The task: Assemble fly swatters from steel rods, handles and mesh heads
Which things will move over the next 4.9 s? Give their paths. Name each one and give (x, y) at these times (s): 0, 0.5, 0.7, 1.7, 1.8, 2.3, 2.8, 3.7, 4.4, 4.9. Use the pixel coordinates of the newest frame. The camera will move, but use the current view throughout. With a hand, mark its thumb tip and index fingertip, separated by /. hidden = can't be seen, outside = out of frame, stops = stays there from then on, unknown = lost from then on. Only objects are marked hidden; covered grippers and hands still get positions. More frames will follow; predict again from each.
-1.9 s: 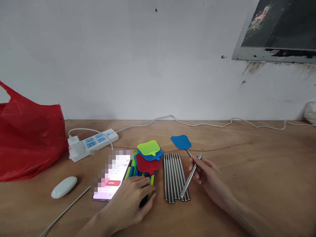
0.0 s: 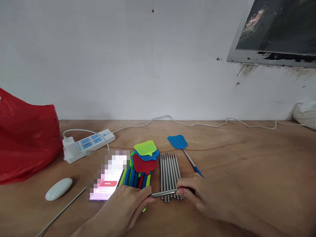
telescopic steel rod: (165, 193) (155, 201) (155, 205) (149, 205) (147, 203) (146, 195) (161, 195) (173, 180) (185, 175) (185, 178)
left hand: (151, 195)/(144, 207) (156, 204)/(155, 210) (160, 205)/(153, 216) (146, 208)/(140, 220) (144, 208)/(141, 216) (133, 200)/(123, 207) (152, 197)/(144, 205) (159, 196)/(152, 203) (155, 195)/(154, 199) (154, 193)/(156, 198)
right hand: (177, 187)/(189, 201) (176, 197)/(181, 207) (178, 199)/(189, 219) (198, 195)/(199, 208) (200, 193)/(201, 205) (210, 189)/(203, 196) (187, 194)/(183, 206) (182, 171)/(175, 179) (185, 166)/(179, 159) (183, 167)/(180, 165)

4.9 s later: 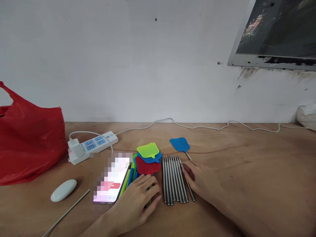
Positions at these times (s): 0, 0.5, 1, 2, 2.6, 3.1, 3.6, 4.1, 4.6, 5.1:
telescopic steel rod: (189, 157) (191, 160) (187, 157) (192, 177) (196, 180) (203, 174) (191, 179) (197, 184) hidden (196, 182)
blue mesh swatter head: (180, 144) (180, 144) (169, 137) (158, 173) (161, 171) (151, 162) (161, 176) (162, 176) (162, 172) (145, 158)
blue plastic handle: hidden (198, 170) (196, 170) (218, 182) (222, 190) (228, 188) (213, 178) (215, 171) (217, 171) (215, 177)
left hand: (158, 195)/(159, 200) (159, 198)/(161, 204) (155, 192)/(163, 191) (158, 181)/(156, 184) (155, 178)/(151, 183) (150, 167)/(146, 172) (157, 174)/(150, 187) (154, 172)/(153, 170) (157, 176)/(159, 177) (144, 162)/(143, 162)
right hand: (186, 169)/(182, 168) (198, 168)/(198, 170) (189, 163)/(187, 163) (183, 178)/(178, 178) (183, 180)/(185, 190) (186, 170)/(188, 180) (186, 182)/(173, 176) (187, 180)/(177, 175) (188, 180)/(176, 176) (187, 178)/(178, 176)

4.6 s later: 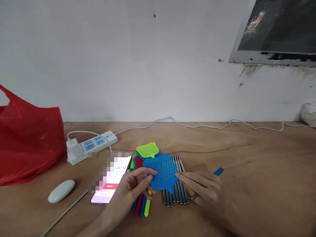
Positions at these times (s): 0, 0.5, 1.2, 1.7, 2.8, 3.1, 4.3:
telescopic steel rod: (197, 193) (196, 189) (194, 184) (224, 179) (183, 174) (196, 166) (194, 193)
blue mesh swatter head: (161, 172) (144, 158) (148, 160) stops
blue plastic handle: (218, 172) (216, 178) (215, 177) (192, 190) (159, 188) (151, 192) (153, 188)
left hand: (156, 177)/(158, 177) (143, 162)/(142, 162) (140, 165)/(142, 164) (146, 173)/(151, 174) (155, 191)/(159, 196) (153, 195)/(159, 187) (157, 201)/(156, 203)
right hand: (188, 181)/(175, 177) (187, 179)/(178, 176) (186, 178)/(179, 180) (237, 164)/(213, 172) (190, 165)/(186, 170) (202, 154)/(201, 160) (187, 162)/(185, 176)

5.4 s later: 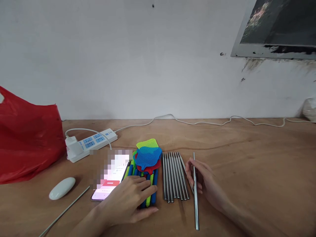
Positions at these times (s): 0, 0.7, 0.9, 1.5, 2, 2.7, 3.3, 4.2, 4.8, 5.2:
telescopic steel rod: (196, 191) (179, 171) (173, 177) (173, 182) (172, 182) (172, 190) (170, 197) (164, 204) (169, 205) (173, 202)
left hand: (158, 209)/(156, 195) (159, 194)/(154, 197) (159, 189)/(149, 192) (158, 193)/(158, 199) (153, 184)/(152, 189) (159, 194)/(154, 205) (158, 200)/(153, 212) (146, 204)/(142, 216) (150, 207)/(145, 220) (150, 206)/(146, 217)
right hand: (189, 159)/(186, 172) (189, 161)/(185, 165) (185, 167)/(185, 169) (180, 175)/(180, 177) (176, 185)/(174, 186) (186, 187)/(194, 201) (181, 194)/(188, 207) (194, 195)/(201, 210) (191, 204)/(193, 214) (181, 206)/(181, 207)

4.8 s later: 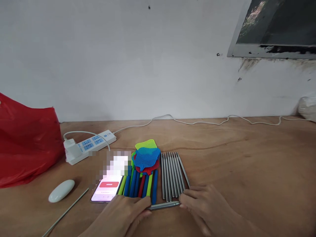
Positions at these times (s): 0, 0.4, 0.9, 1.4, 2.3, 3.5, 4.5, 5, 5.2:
telescopic steel rod: (167, 205) (171, 202) (170, 207) (163, 198) (162, 189) (164, 196) (166, 199) (176, 180) (203, 184)
left hand: (148, 208)/(143, 220) (148, 206)/(145, 218) (146, 211)/(142, 220) (138, 199)/(131, 213) (135, 194)/(133, 204) (159, 198)/(149, 208) (155, 202)/(148, 213) (164, 199)/(166, 200) (162, 197)/(163, 200)
right hand: (188, 204)/(190, 214) (179, 206)/(179, 206) (184, 205)/(185, 216) (188, 196)/(189, 209) (203, 180)/(207, 187) (188, 189)/(192, 204) (190, 194)/(195, 210) (199, 159)/(195, 168) (196, 147)/(194, 156)

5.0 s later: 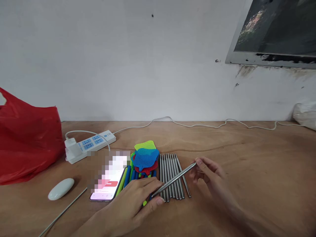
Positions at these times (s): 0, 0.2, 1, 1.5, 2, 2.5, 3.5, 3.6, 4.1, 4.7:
telescopic steel rod: (174, 179) (199, 184) (185, 176) stops
telescopic steel rod: (161, 176) (161, 176) (161, 176) (159, 180) (157, 182) (147, 177) (160, 177) (159, 176) (156, 185) (154, 198)
left hand: (162, 198)/(164, 198) (160, 196)/(161, 199) (162, 203)/(163, 200) (157, 199)/(159, 201) (151, 207)/(154, 208) (148, 181)/(141, 186) (151, 179)/(152, 183) (149, 178)/(149, 185) (133, 187)/(133, 197) (154, 198)/(149, 208)
right hand: (196, 160)/(192, 169) (194, 148)/(192, 157) (181, 158)/(179, 158) (180, 158)/(178, 161) (178, 160)/(176, 163) (177, 161)/(174, 163) (170, 177)/(173, 180) (170, 176)/(174, 179) (189, 172)/(197, 184) unknown

